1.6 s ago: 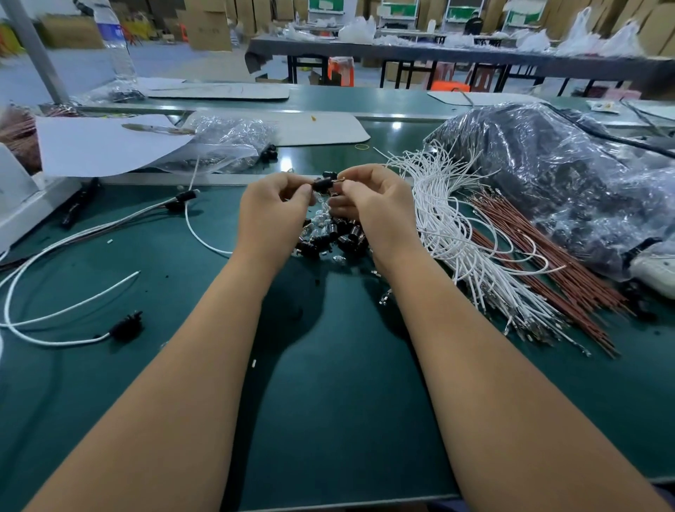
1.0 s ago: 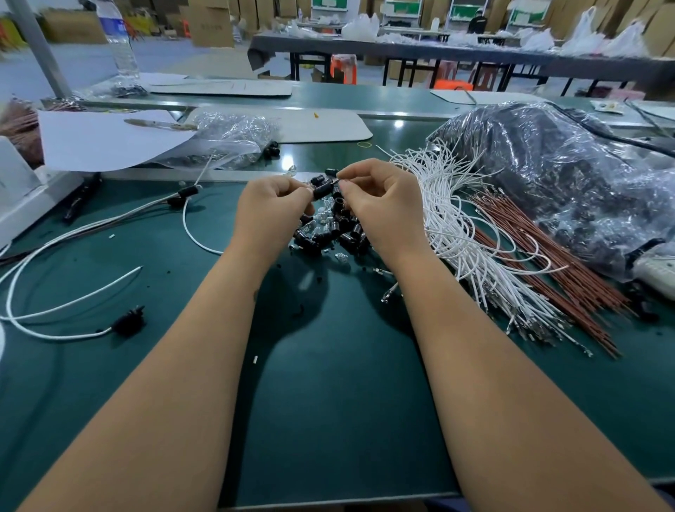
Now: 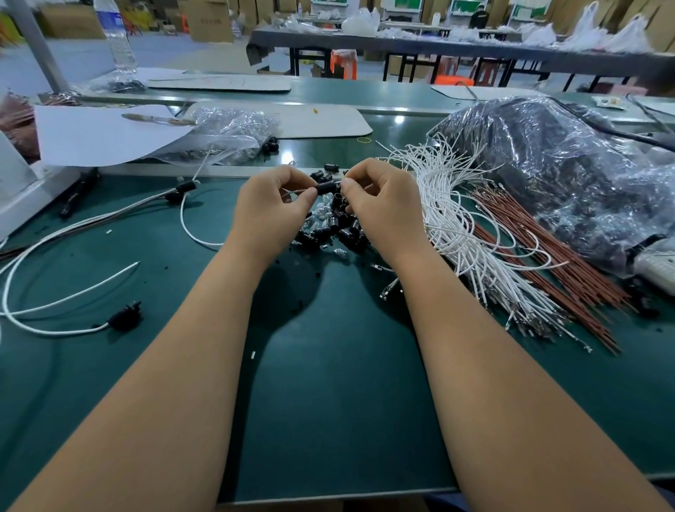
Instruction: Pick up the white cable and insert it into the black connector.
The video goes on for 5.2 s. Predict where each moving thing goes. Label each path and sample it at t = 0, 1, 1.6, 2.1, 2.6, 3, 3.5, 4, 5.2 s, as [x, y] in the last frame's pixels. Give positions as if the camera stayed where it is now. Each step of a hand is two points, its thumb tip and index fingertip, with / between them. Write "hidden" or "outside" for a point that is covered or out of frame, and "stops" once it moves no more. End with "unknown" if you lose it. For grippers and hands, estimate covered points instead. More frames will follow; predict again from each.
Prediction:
black connector: [327, 188] [326, 185] [329, 189] [330, 187] [329, 184] [333, 174] [338, 174] [336, 175] [329, 193]
white cable: [200, 242] [207, 240] [206, 237] [216, 237] [223, 237] [228, 235] [226, 234] [226, 233] [218, 243]
left hand: [314, 190]/[317, 189] [323, 187]/[324, 186] [315, 186]/[316, 189] [319, 182]/[321, 191] [322, 181]/[323, 186] [319, 178]/[326, 179] [325, 175]/[330, 180] [323, 175]/[328, 174] [322, 195]/[325, 198]
right hand: [346, 180]/[342, 188] [332, 183]/[331, 181] [337, 188]/[339, 185] [337, 186]/[336, 190] [335, 181]/[334, 185] [324, 180]/[329, 179] [330, 181]/[334, 176] [328, 180]/[328, 179] [336, 188]/[335, 192]

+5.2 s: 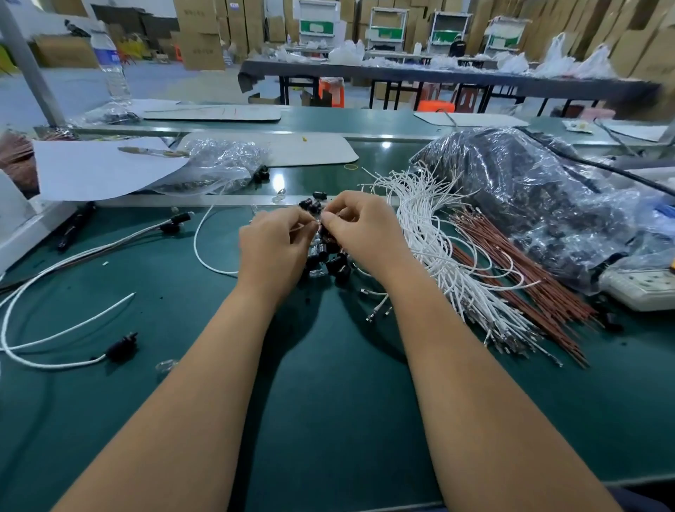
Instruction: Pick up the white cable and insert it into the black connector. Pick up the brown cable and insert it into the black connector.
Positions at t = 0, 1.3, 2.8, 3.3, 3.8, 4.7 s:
black connector: [319, 220] hidden [297, 184] [306, 182] [311, 186] [318, 206]
brown cable: hidden hidden [385, 153] [391, 175] [401, 206] [404, 191]
left hand: [312, 221]/[314, 224] [329, 233]/[332, 234] [278, 195]/[280, 194] [292, 190]/[297, 193] [299, 195]/[299, 197] [313, 212]/[306, 217]
right hand: [324, 215]/[324, 219] [475, 244]/[472, 240] [360, 171]/[358, 170] [363, 175]/[365, 171] [319, 207]/[320, 210] [361, 197]/[358, 196]

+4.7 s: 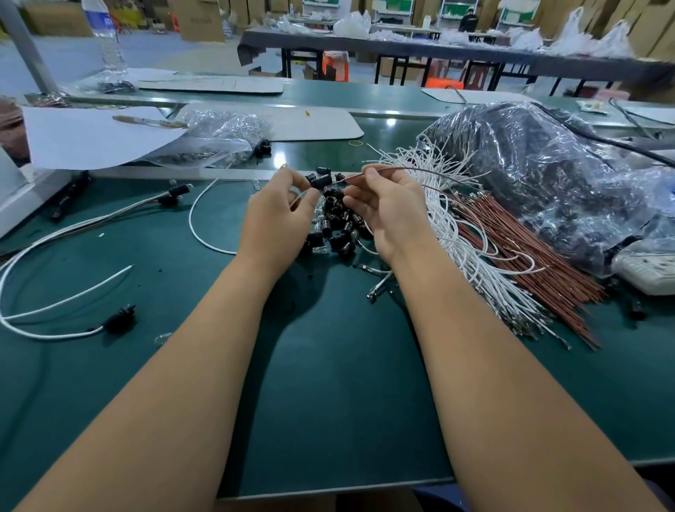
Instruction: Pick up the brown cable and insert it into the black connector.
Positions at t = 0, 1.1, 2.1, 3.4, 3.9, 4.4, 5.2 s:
brown cable: [411, 168] [411, 145] [410, 157] [297, 197] [296, 204] [296, 205] [218, 240]
left hand: [316, 188]/[308, 193] [311, 189]/[310, 214] [310, 182]/[315, 203] [312, 194]/[313, 197] [314, 198]/[315, 200] [315, 200]/[313, 201] [319, 200]/[316, 207]
right hand: [367, 173]/[363, 172] [361, 173]/[355, 171] [336, 184]/[333, 187] [321, 188]/[320, 184] [338, 180]/[338, 185] [342, 176]/[340, 179] [338, 178]/[333, 187]

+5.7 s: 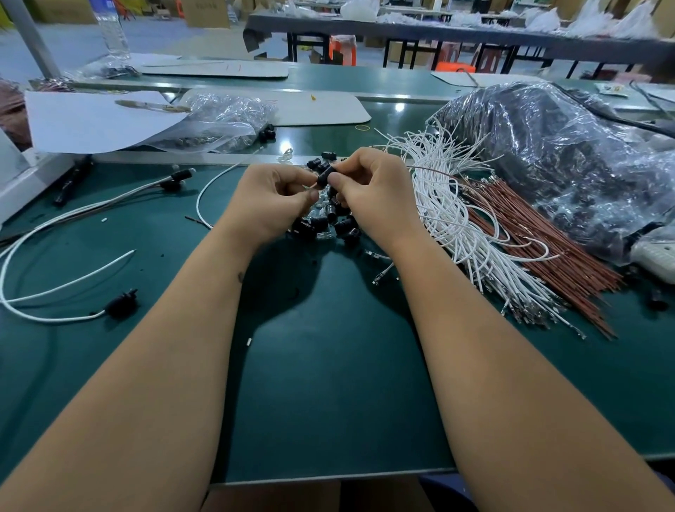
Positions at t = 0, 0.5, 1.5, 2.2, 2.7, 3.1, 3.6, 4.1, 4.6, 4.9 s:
black connector: [326, 176] [329, 175] [300, 160] [324, 174] [323, 175] [328, 178] stops
left hand: [314, 194]/[323, 188] [319, 190]/[322, 177] [303, 167]/[304, 165] [314, 181]/[321, 189] [309, 183]/[321, 193] [316, 176]/[318, 197] [317, 179]/[318, 200] [317, 176]/[321, 198] stops
right hand: [332, 180]/[335, 181] [338, 173]/[333, 170] [318, 231]/[319, 229] [350, 165]/[340, 157] [348, 171]/[338, 163] [342, 168]/[336, 169] [344, 173]/[340, 179] [345, 173]/[342, 175] [343, 173]/[344, 176] [341, 177]/[341, 182]

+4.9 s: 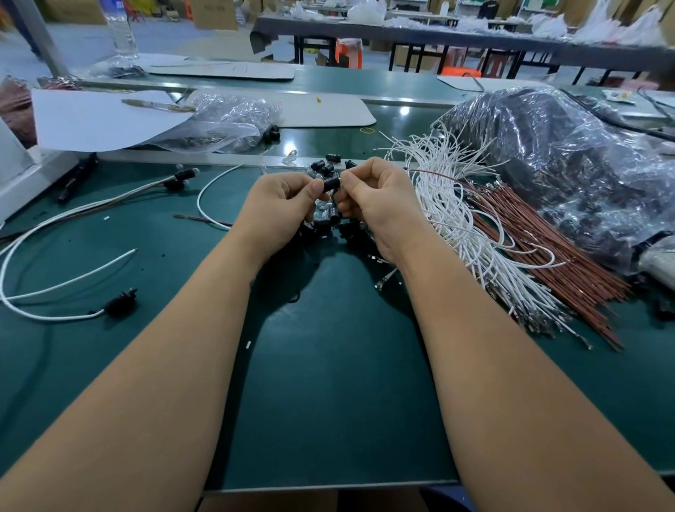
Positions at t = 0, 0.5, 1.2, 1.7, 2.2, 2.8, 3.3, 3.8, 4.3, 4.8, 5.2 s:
black connector: [331, 184] [331, 180] [317, 171] [270, 147] [299, 170] [314, 162] [328, 178] [335, 191] [334, 193] [335, 188] [338, 186]
white cable: [210, 220] [210, 220] [209, 209] [193, 215] [198, 215] [229, 185] [235, 185] [235, 187] [229, 189] stops
brown cable: [213, 222] [213, 223] [222, 200] [205, 199] [210, 214] [226, 200] [241, 187] [240, 190] [238, 193] stops
small clear bulb: [345, 176] [343, 170] [341, 162] hidden hidden hidden hidden hidden hidden hidden hidden
left hand: [322, 180]/[328, 199] [325, 188]/[332, 179] [316, 185]/[325, 167] [270, 154]/[275, 137] [301, 179]/[304, 164] [312, 179]/[324, 163] [323, 190]/[326, 181] [329, 200]/[334, 186] [328, 199]/[333, 193] [329, 191]/[337, 196] [334, 193]/[343, 179]
right hand: [345, 179]/[345, 184] [343, 174]/[341, 175] [351, 161]/[346, 160] [369, 178]/[355, 157] [329, 220]/[309, 212] [336, 178]/[336, 175] [348, 161]/[345, 170] [344, 176]/[347, 180] [336, 181]/[341, 190] [335, 177]/[344, 189] [344, 178]/[344, 183]

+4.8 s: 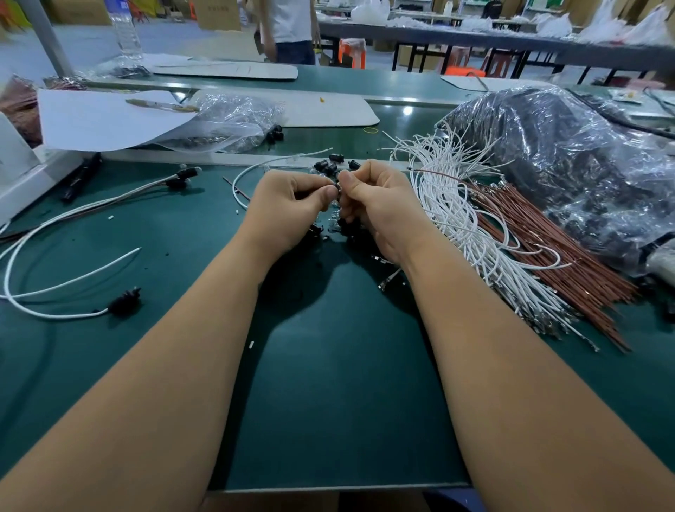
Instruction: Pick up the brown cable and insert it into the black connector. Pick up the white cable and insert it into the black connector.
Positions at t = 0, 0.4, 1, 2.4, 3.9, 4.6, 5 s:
black connector: [339, 188] [341, 186] [340, 193] [347, 170] [361, 147] [266, 170] [212, 183]
white cable: [234, 188] [232, 189] [230, 189] [238, 204] [283, 116] [68, 209] [143, 234]
brown cable: [243, 194] [238, 194] [232, 200] [226, 229] [282, 112] [180, 193] [131, 232]
left hand: [332, 191]/[341, 196] [337, 193]/[346, 179] [334, 197]/[337, 199] [335, 183]/[336, 195] [260, 113]/[265, 128] [201, 142]/[215, 136] [321, 186]/[336, 185]
right hand: [339, 177]/[347, 189] [348, 178]/[348, 183] [343, 188]/[349, 194] [364, 147]/[326, 163] [370, 141]/[371, 136] [378, 173]/[370, 177] [395, 188]/[384, 193]

